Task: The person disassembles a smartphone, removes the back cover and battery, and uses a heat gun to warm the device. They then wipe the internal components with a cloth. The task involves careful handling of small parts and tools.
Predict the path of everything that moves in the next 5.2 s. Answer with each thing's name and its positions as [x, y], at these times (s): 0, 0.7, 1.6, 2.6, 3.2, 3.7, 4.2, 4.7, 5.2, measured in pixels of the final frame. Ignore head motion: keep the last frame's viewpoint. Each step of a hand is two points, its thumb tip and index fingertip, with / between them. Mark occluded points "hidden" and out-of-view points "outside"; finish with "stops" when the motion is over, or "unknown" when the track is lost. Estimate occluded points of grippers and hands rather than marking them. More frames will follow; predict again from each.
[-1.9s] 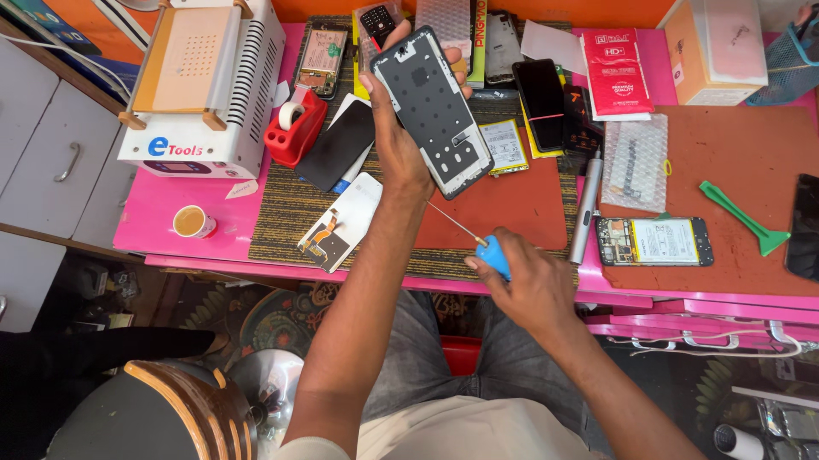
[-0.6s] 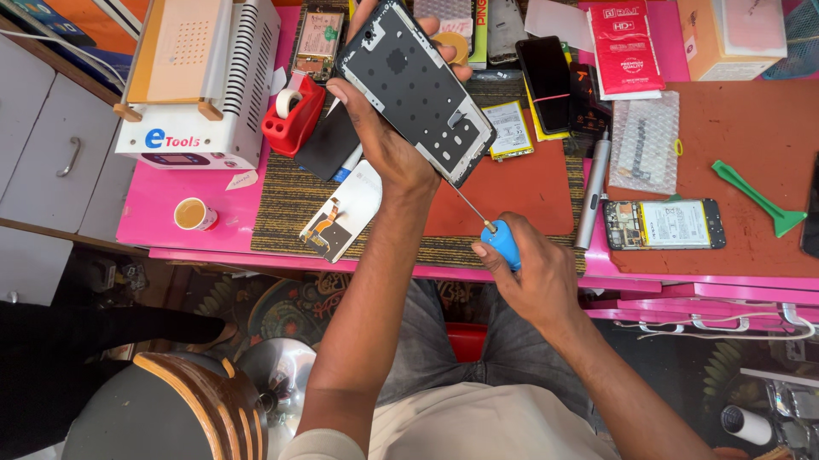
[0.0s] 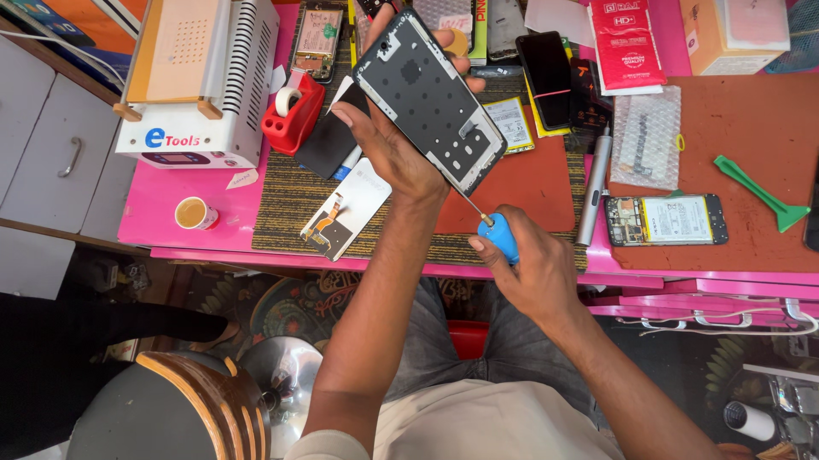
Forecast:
black and silver phone frame: [430, 102] [442, 116] [451, 132] [468, 148] [474, 153] [473, 159] [467, 214] [493, 261] [471, 234]
blue rotary tool with metal rod: [500, 238] [499, 235] [497, 237] [500, 238] [503, 233] [507, 229] [563, 227] [587, 270] [574, 285]
left hand: [329, 115]/[389, 21] [353, 131]/[408, 36] [378, 156]/[434, 52] [413, 153]/[463, 71] [430, 162]/[474, 82] [432, 163]/[472, 89] [408, 134]/[493, 119] [426, 166]/[524, 166] [434, 166]/[497, 165]
right hand: [472, 240]/[497, 214] [471, 238]/[495, 214] [469, 240]/[490, 218] [473, 239]/[492, 218] [477, 236]/[494, 215] [485, 229]/[495, 214] [544, 223]/[554, 211] [572, 258]/[579, 241] [558, 260]/[560, 248]

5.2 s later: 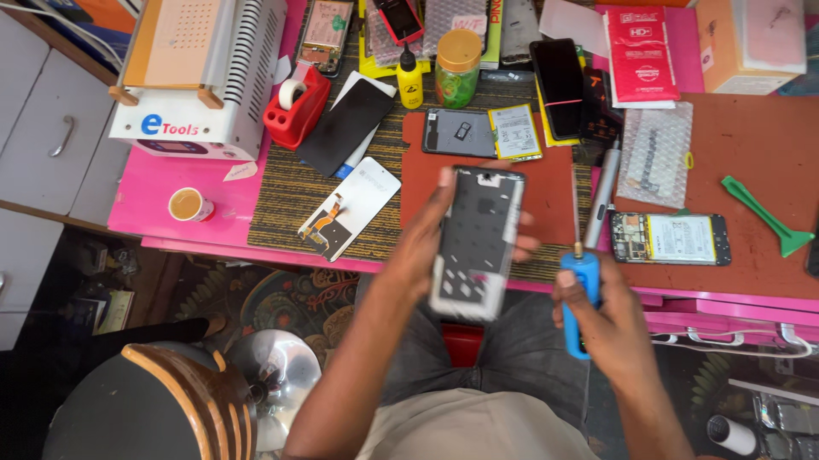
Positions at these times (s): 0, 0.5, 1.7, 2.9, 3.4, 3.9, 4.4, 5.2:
black and silver phone frame: [476, 243] [497, 199] [485, 202] [485, 202] [485, 202] [485, 202] [485, 202] [490, 197]
blue rotary tool with metal rod: [580, 302] [579, 320] [675, 265] outside [814, 168] stops
left hand: [445, 174]/[509, 175] [537, 170]/[536, 163] [489, 217]/[475, 236] [429, 233]/[424, 222] [460, 250]/[441, 184] [461, 235]/[438, 178] [467, 239]/[437, 183] [446, 196]/[424, 171]
right hand: [564, 275]/[565, 262] [556, 297]/[570, 267] [648, 259]/[674, 231] [795, 156]/outside [593, 219]/[608, 187] [532, 246]/[558, 198] [574, 231]/[561, 193] [531, 205]/[554, 171]

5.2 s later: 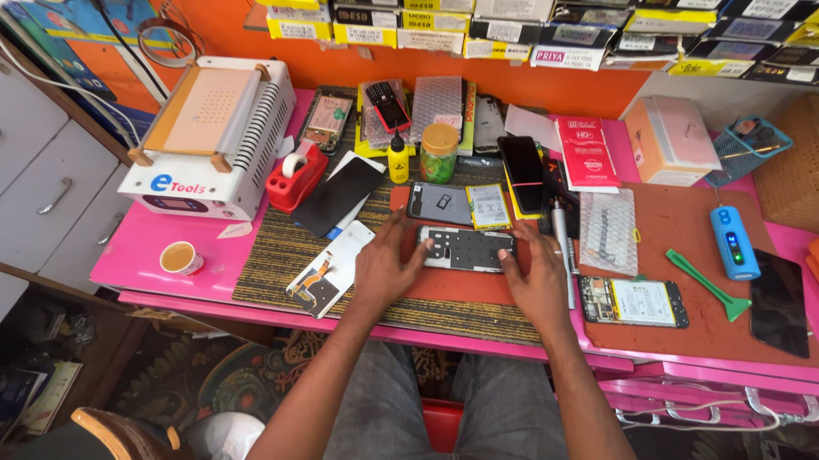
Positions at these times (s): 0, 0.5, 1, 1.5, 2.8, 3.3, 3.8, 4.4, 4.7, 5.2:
white cleaning cloth: hidden hidden hidden hidden hidden hidden hidden [351, 222] [355, 242] [442, 260]
left hand: [429, 242]/[410, 222] [415, 240]/[414, 230] [421, 244]/[418, 230] [419, 244]/[417, 233] [442, 263]/[437, 256] [422, 239]/[419, 236] [405, 224]/[400, 222] [389, 230]/[388, 224] [323, 246]/[346, 231] [426, 253]/[462, 258]
right hand: [502, 254]/[520, 225] [526, 249]/[525, 217] [524, 248]/[523, 224] [530, 252]/[515, 245] [464, 288]/[475, 247] [466, 286]/[473, 249] [466, 285]/[476, 244] [470, 278]/[480, 237] [474, 272]/[485, 236] [481, 268]/[486, 249]

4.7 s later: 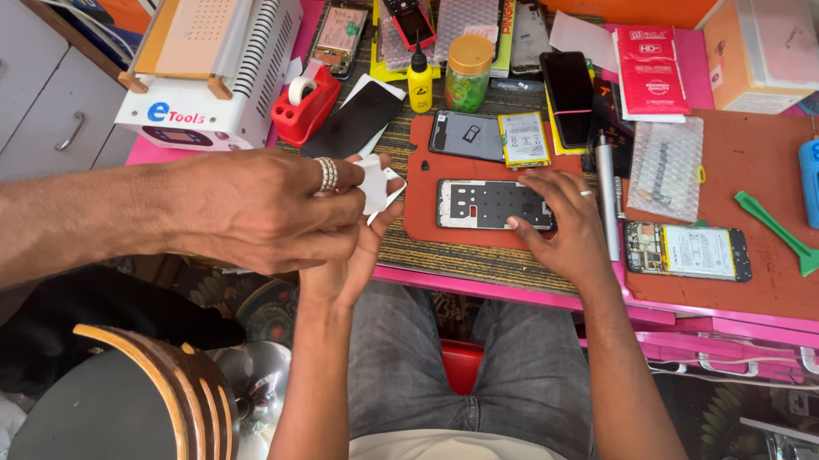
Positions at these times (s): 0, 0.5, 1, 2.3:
white cleaning cloth: [372, 187] [472, 208] [518, 230] [550, 203]
left hand: [335, 192]/[361, 174] [454, 201]/[496, 207] [484, 227]/[528, 204] [486, 170]/[502, 183]
right hand: [509, 223]/[525, 181] [518, 218]/[525, 197] [537, 243]/[527, 234] [642, 210]/[607, 203]

